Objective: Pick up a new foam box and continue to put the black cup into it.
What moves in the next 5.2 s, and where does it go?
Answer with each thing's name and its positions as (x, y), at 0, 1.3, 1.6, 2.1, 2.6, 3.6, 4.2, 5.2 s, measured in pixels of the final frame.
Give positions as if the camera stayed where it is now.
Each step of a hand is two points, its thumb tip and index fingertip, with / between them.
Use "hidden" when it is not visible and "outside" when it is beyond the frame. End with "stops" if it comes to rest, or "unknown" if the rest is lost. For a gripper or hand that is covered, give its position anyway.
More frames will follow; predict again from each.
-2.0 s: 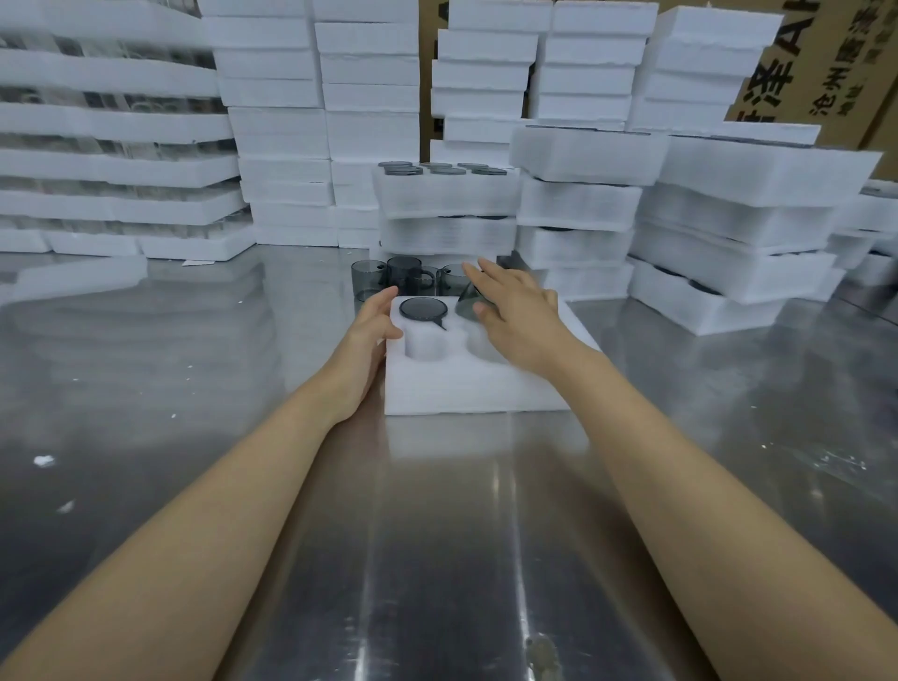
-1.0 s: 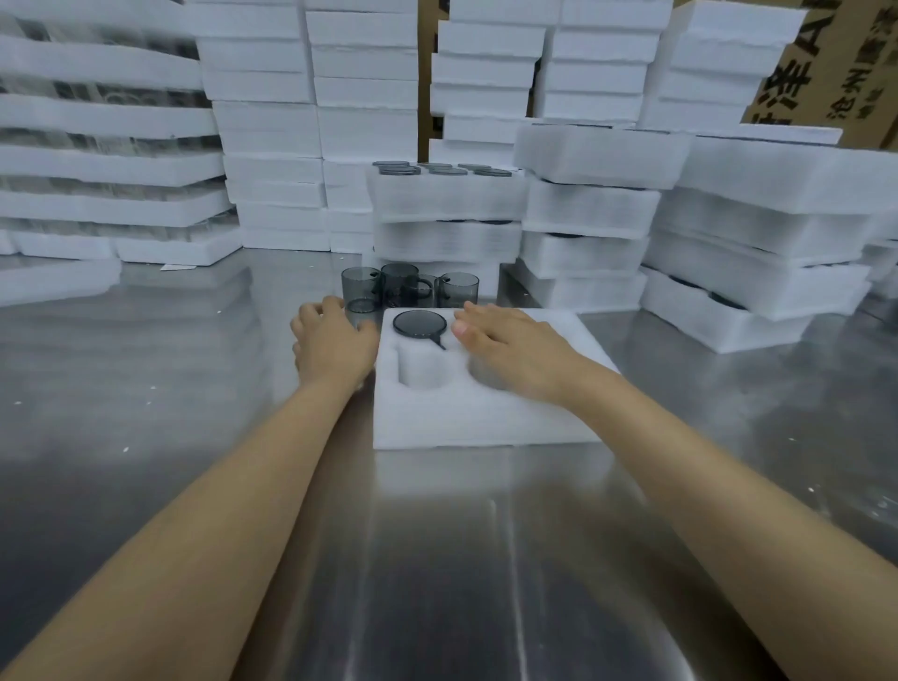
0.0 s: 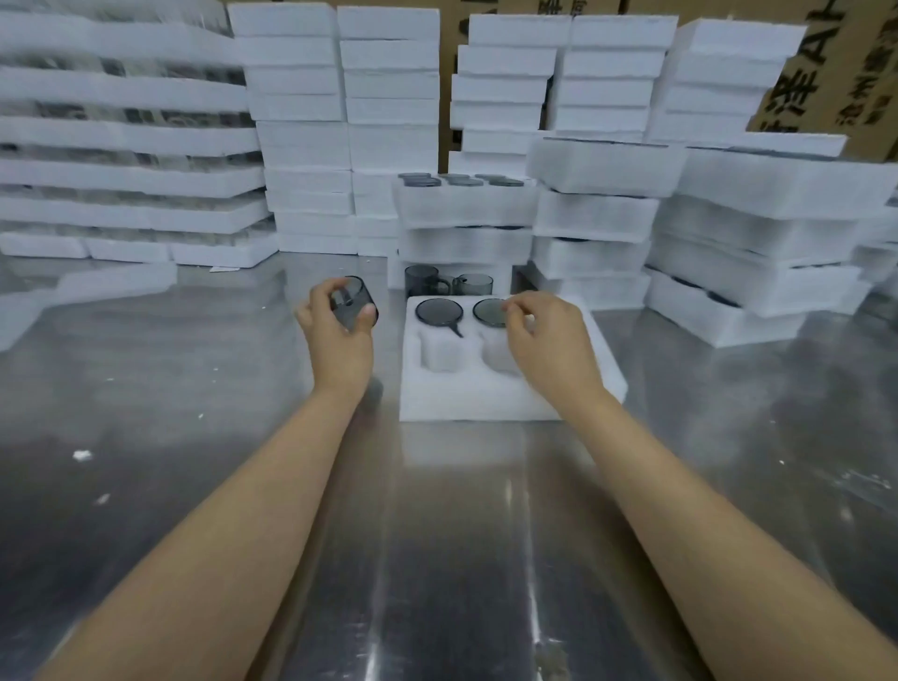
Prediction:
black glass cup: (352, 302) (589, 292) (563, 296) (554, 305) (548, 318) stops
black glass cup: (421, 282) (421, 282) (421, 282) (421, 282) (421, 282) (425, 285) (440, 277) (491, 311)
left hand: (367, 309)/(350, 282) (419, 323)/(418, 305) (419, 323)/(424, 305) (418, 322)/(424, 305) (379, 324)/(386, 312) (419, 293)/(424, 305) (445, 299)/(441, 298) (470, 356)/(474, 280)
right hand: (520, 305)/(510, 318) (602, 311)/(597, 299) (579, 326)/(564, 290) (587, 328)/(560, 309) (542, 334)/(539, 312) (547, 338)/(541, 308) (516, 333)/(499, 281) (500, 336)/(504, 311)

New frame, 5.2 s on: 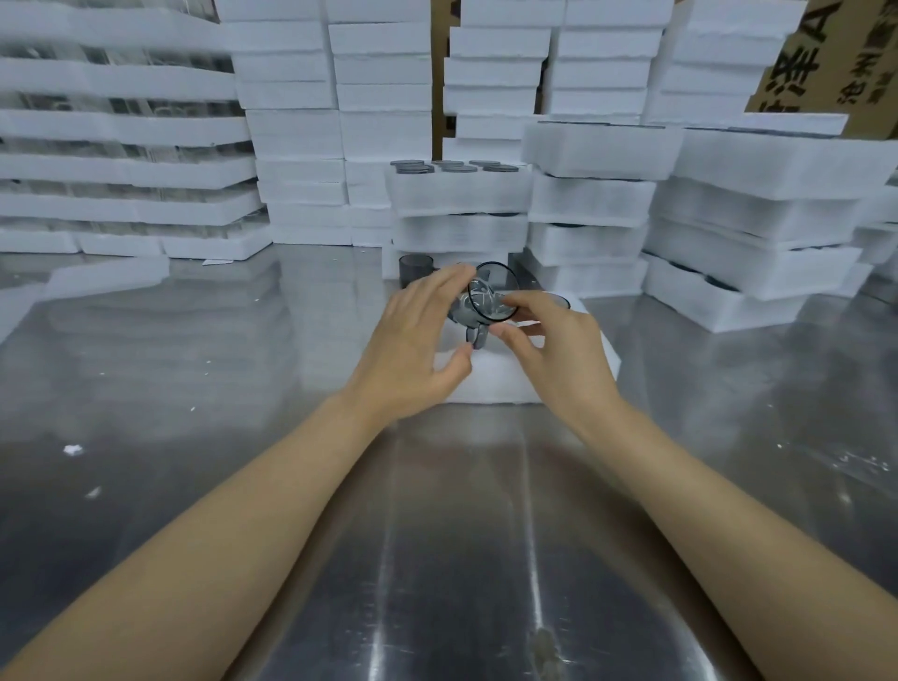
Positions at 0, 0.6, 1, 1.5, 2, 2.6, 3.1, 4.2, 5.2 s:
black glass cup: (484, 298) (486, 305) (461, 321) (432, 317) (433, 328) (421, 337) (432, 334) stops
black glass cup: (417, 271) (417, 271) (417, 271) (417, 271) (417, 271) (417, 271) (417, 271) (375, 254) (537, 277)
left hand: (464, 343)/(466, 266) (468, 325)/(467, 268) (424, 304)/(426, 284) (401, 291)/(424, 286) (413, 296)/(423, 314) (418, 313)/(414, 291) (398, 295)/(394, 284) (366, 273)/(364, 269) (357, 289)/(377, 280)
right hand: (494, 323)/(497, 297) (490, 324)/(488, 317) (482, 338)/(470, 291) (471, 334)/(441, 307) (419, 356)/(424, 307) (413, 385)/(423, 325) (435, 351)/(429, 309) (484, 338)/(456, 302) (518, 304)/(524, 300)

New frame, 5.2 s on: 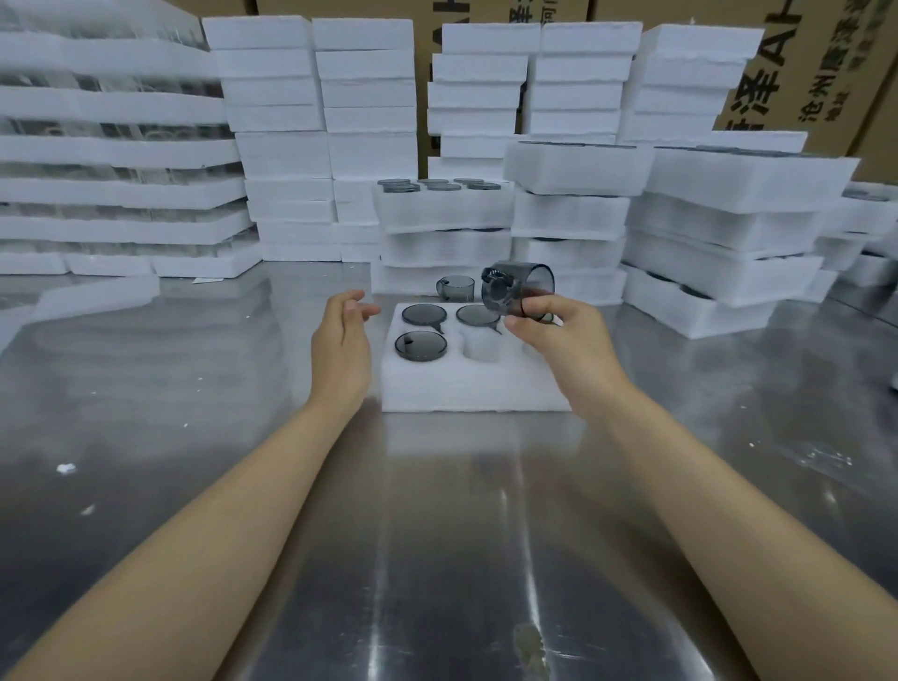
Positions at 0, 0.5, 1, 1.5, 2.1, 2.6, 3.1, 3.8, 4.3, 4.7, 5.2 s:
black glass cup: (519, 289) (504, 324) (487, 332) (481, 333) (480, 338) (475, 348) stops
black glass cup: (457, 288) (457, 288) (457, 288) (457, 288) (457, 288) (457, 288) (414, 284) (441, 268) (563, 281) (550, 332) (548, 340)
left hand: (347, 304)/(366, 295) (362, 308)/(385, 310) (365, 311)/(391, 317) (364, 311)/(391, 317) (377, 339)/(379, 342) (434, 275)/(431, 306) (407, 287)/(413, 299) (397, 285)/(418, 287) (413, 291)/(429, 295) (390, 298)/(420, 305) (395, 302)/(421, 312)
right hand: (502, 316)/(507, 312) (470, 332)/(503, 326) (485, 339)/(486, 311) (470, 349)/(486, 342) (483, 346)/(471, 311) (440, 398)/(459, 326) (442, 389)/(455, 324) (483, 333)/(480, 262) (571, 289)/(577, 289) (550, 335)/(563, 338) (532, 348)/(525, 300)

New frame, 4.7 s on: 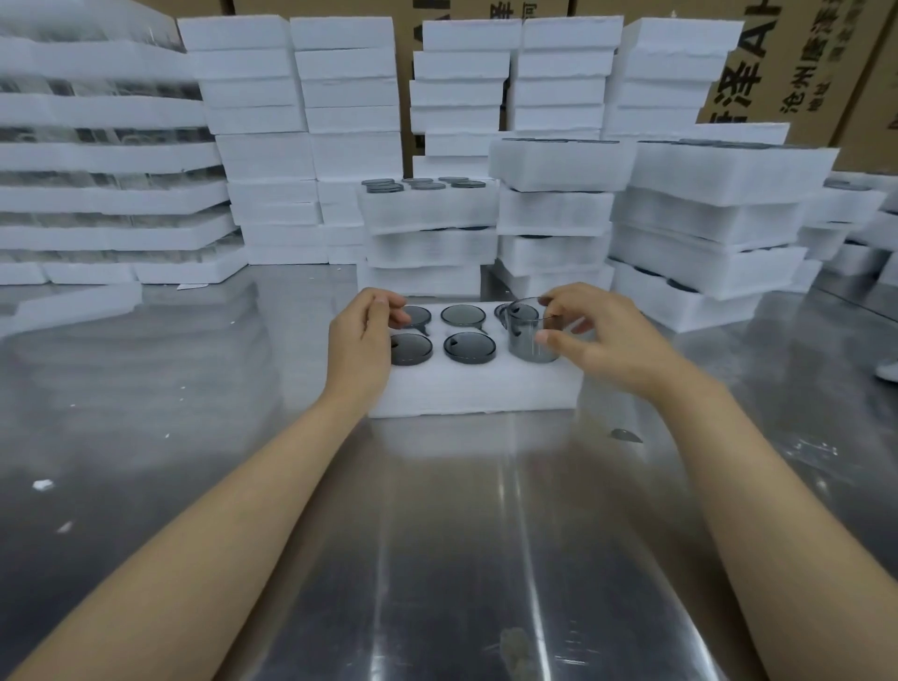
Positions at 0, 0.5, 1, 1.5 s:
white foam box with six slots: (473, 368) (473, 368) (473, 368) (454, 329)
black glass cup: (533, 331) (531, 340) (523, 347) hidden
left hand: (374, 301)/(404, 307) (378, 305)/(405, 314) (432, 324)/(421, 328) (433, 304)/(416, 319)
right hand: (535, 334)/(548, 336) (517, 347)/(510, 299) (498, 401)/(502, 318) (477, 345)/(479, 295)

